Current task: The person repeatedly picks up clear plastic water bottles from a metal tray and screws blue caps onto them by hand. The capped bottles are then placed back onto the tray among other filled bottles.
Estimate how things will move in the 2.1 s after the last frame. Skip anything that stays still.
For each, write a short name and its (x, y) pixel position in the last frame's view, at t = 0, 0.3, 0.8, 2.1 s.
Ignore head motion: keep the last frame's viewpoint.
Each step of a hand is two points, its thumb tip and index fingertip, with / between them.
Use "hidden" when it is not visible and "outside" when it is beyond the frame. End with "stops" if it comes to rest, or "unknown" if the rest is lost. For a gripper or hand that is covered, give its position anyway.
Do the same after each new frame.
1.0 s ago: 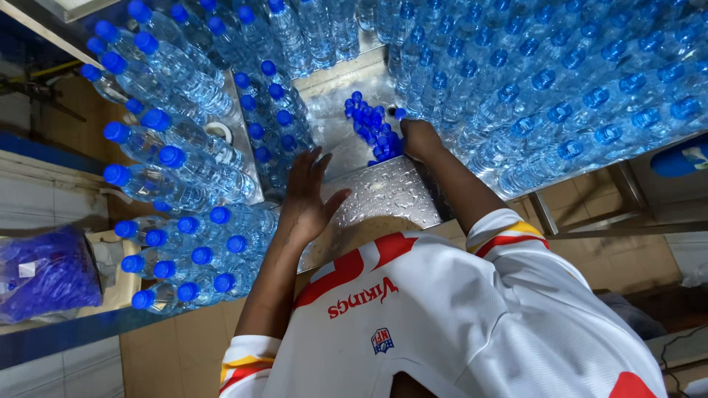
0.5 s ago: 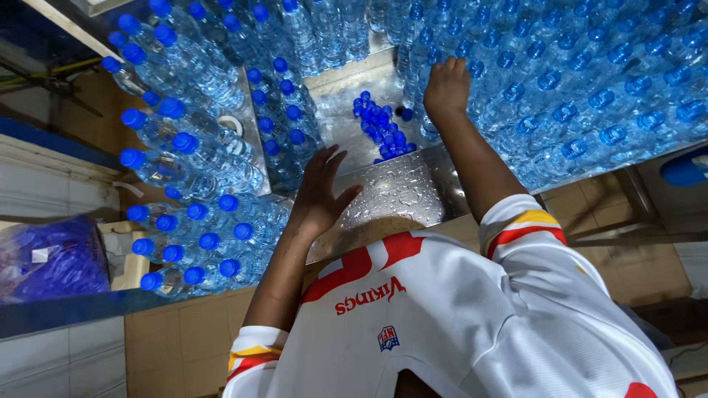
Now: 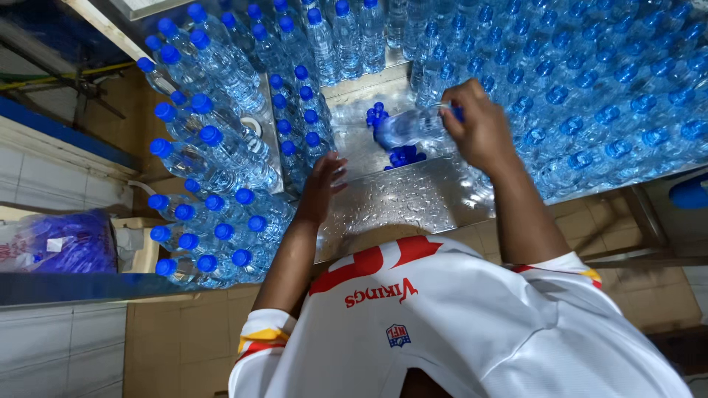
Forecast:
clear plastic water bottle: (415, 126) (376, 154) (348, 166) (300, 204)
blue bottle cap: (457, 113) (427, 132) hidden hidden
left hand: (332, 152)/(339, 151) (321, 154)/(328, 155) (303, 161)/(304, 170) (293, 194)/(287, 178)
right hand: (440, 111)/(443, 104) (426, 115)/(412, 116) (397, 124)/(396, 140) (333, 187)/(337, 173)

